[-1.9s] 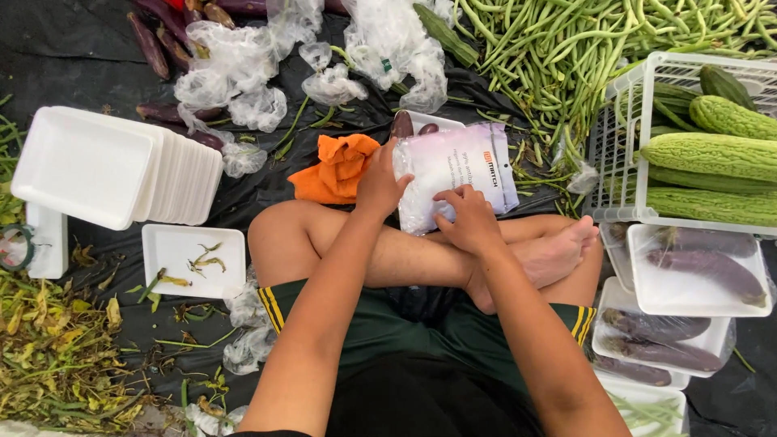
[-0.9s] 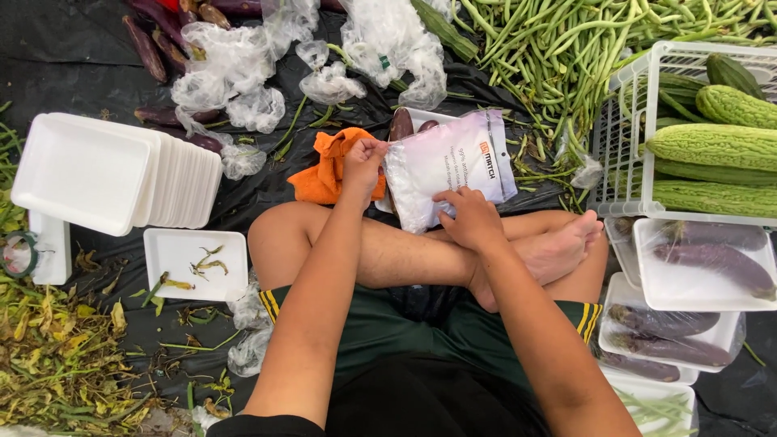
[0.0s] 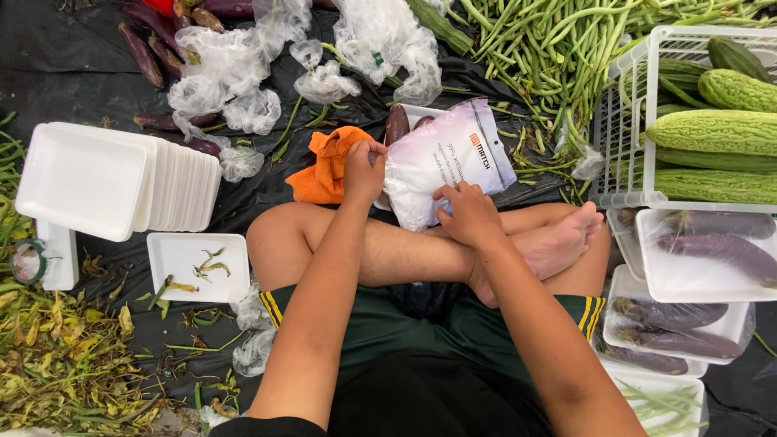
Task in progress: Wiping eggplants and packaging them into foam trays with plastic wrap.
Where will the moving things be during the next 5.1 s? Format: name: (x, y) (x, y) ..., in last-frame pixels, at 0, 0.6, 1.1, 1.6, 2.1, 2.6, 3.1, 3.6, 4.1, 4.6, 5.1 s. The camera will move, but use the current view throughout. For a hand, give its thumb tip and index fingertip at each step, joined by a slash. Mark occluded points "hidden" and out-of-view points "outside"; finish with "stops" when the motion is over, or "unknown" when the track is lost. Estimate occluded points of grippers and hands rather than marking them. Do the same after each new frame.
white and lilac pouch of plastic covers: (446, 163) (443, 162) (447, 161) (481, 167) (483, 163) (477, 164) (478, 164) (476, 163) (458, 157) stops
left hand: (384, 155)/(386, 152) (384, 161)/(384, 158) (391, 160)/(394, 163) (435, 180)/(428, 188) (437, 181)/(428, 189) (425, 178)/(419, 186) (429, 183)/(396, 173) (417, 176)/(406, 194) (404, 168)/(402, 176) (392, 169)/(388, 171) (401, 151)/(396, 173)
right hand: (439, 213)/(438, 201) (438, 211)/(437, 201) (438, 199)/(440, 176) (440, 180)/(444, 182) (442, 178)/(445, 180) (454, 172)/(454, 175) (452, 173)/(452, 172) (446, 175)/(446, 169) (436, 203)/(434, 176) (439, 203)/(438, 172) (438, 207)/(427, 172)

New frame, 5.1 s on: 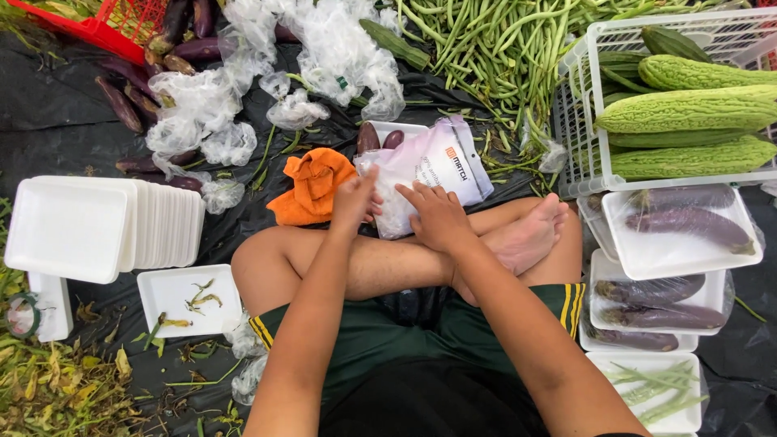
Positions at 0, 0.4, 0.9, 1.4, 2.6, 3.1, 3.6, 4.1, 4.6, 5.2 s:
white and lilac pouch of plastic covers: (425, 172) (427, 174) (426, 173) (427, 177) (426, 167) (424, 168) (426, 164) (428, 163) (428, 159) (434, 159)
left hand: (373, 169)/(372, 191) (387, 194)/(386, 202) (378, 197)/(380, 204) (362, 179)/(364, 188) (365, 181)/(367, 194) (382, 183)/(376, 200) (386, 201)/(382, 204) (391, 206)/(383, 196) (362, 188)/(353, 181) (373, 181)/(371, 178)
right hand: (413, 219)/(400, 187) (412, 222)/(395, 191) (416, 217)/(402, 188) (415, 212)/(412, 186) (426, 192)/(432, 194) (424, 190)/(430, 190) (414, 199)/(421, 187) (414, 211)/(418, 203) (425, 202)/(428, 200) (426, 203)/(426, 199)

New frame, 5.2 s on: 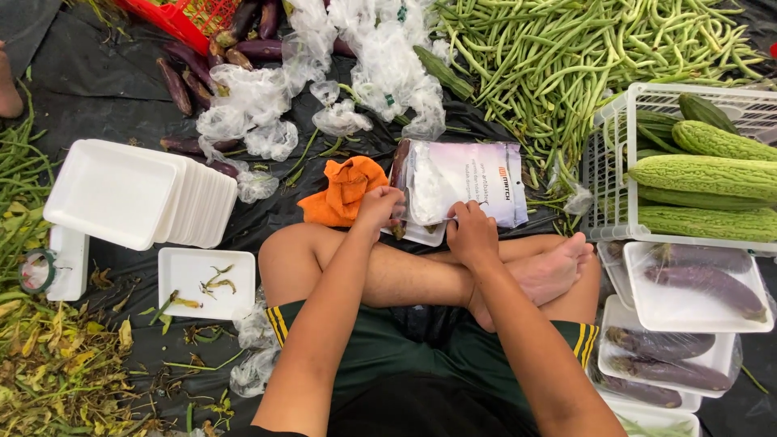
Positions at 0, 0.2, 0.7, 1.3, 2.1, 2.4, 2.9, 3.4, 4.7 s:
white and lilac pouch of plastic covers: (463, 182) (459, 180) (455, 178) (445, 177) (440, 181) (378, 189) (30, 390) (160, 381) (118, 393)
left hand: (402, 195)/(400, 193) (392, 190)/(396, 189) (392, 178)/(390, 183) (403, 183)/(392, 183) (397, 183)/(388, 178) (345, 191)/(334, 181) outside (208, 388)/(227, 367) (198, 379)/(194, 381)
right hand: (452, 223)/(452, 219) (453, 222)/(454, 217) (454, 223)/(456, 220) (452, 222)/(455, 222) (448, 226)/(450, 225) (448, 229)/(450, 220) (439, 235)/(441, 224) (435, 233)/(437, 224) (448, 233)/(449, 225)

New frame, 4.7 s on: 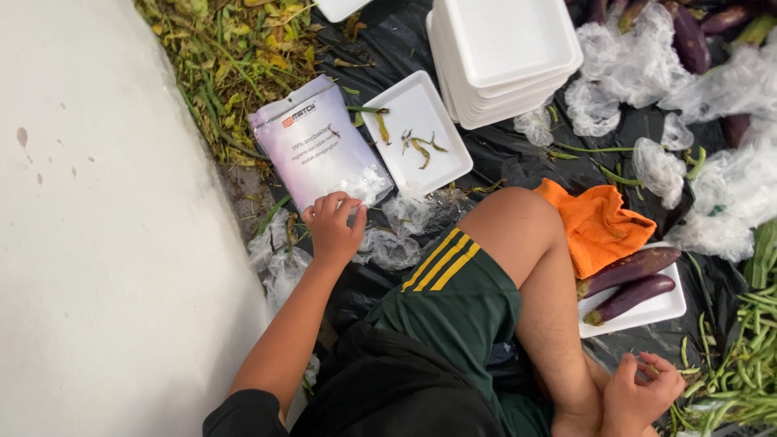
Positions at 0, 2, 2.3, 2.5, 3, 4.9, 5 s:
white and lilac pouch of plastic covers: (319, 148) (491, 223) stops
orange cloth: (595, 225) (595, 225) (595, 225) (595, 225) (590, 218) (714, 253) (714, 253)
clear elastic plastic cover: (643, 368) (635, 331) (639, 331) (647, 328) (643, 330) (634, 331) (632, 329)
right hand: (633, 359)/(646, 359) (631, 344)/(630, 342) (635, 346)/(633, 343) (637, 345)/(634, 344) (629, 340)/(632, 342) (617, 345)/(630, 348) (617, 344)/(630, 346)

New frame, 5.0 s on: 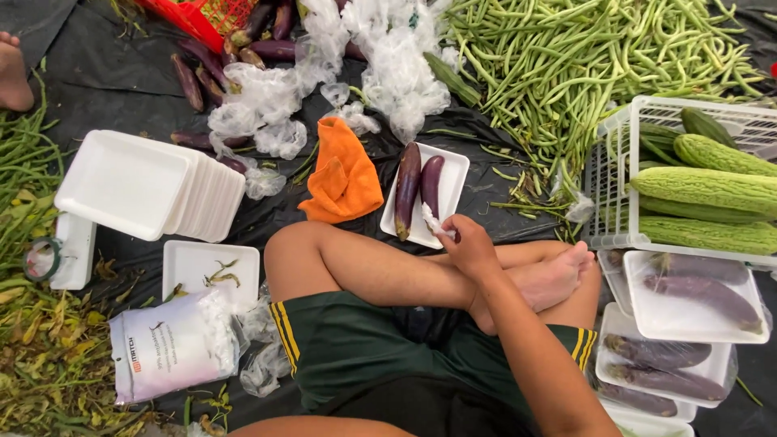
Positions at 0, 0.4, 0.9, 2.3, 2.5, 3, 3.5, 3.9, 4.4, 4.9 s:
clear elastic plastic cover: (433, 222) (432, 228) (432, 226) (431, 224) (429, 225) (446, 222) (420, 220) (415, 217) (430, 236) (421, 223)
left hand: outside (445, 236)/(442, 203) (439, 235)/(437, 222) (429, 215)/(427, 216) (428, 213)/(427, 215) (438, 235)/(426, 240) (403, 183)/(395, 197) (389, 177)/(392, 185) (432, 221)/(432, 224) (400, 191)/(406, 195)
right hand: (439, 240)/(445, 232) (441, 241)/(440, 234) (439, 235)/(439, 228) (438, 232)/(437, 220) (441, 234)/(442, 225) (457, 219)/(466, 211) (446, 216)/(445, 218) (440, 212)/(442, 227) (449, 226)/(448, 210) (439, 224)/(446, 216)

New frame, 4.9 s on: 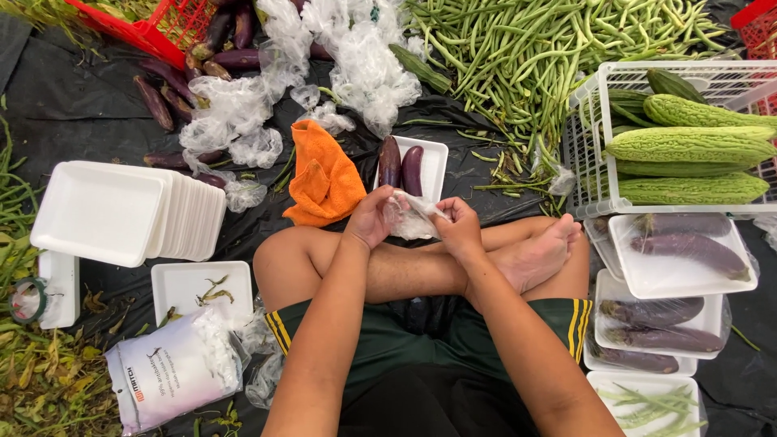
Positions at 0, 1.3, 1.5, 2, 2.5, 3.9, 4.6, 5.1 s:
white foam tray with two eggplants: (407, 185) (407, 185) (407, 185) (407, 185) (409, 189) (445, 306) (451, 325) (451, 325)
clear elastic plastic cover: (414, 217) (424, 229) (426, 232) (421, 230) (416, 231) (464, 372) (467, 394) outside
left hand: (390, 187)/(396, 191) (422, 210)/(424, 215) (425, 215)/(428, 217) (405, 207)/(405, 203) (393, 204)/(374, 187) (431, 333)/(407, 319) (433, 362)/(426, 352) (408, 414)/(442, 431)
right hand: (432, 217)/(438, 208) (451, 193)/(443, 209) (446, 202)/(444, 209) (434, 219)/(439, 212) (432, 226)/(447, 208) (483, 361)/(481, 329) (485, 383)/(485, 366) outside

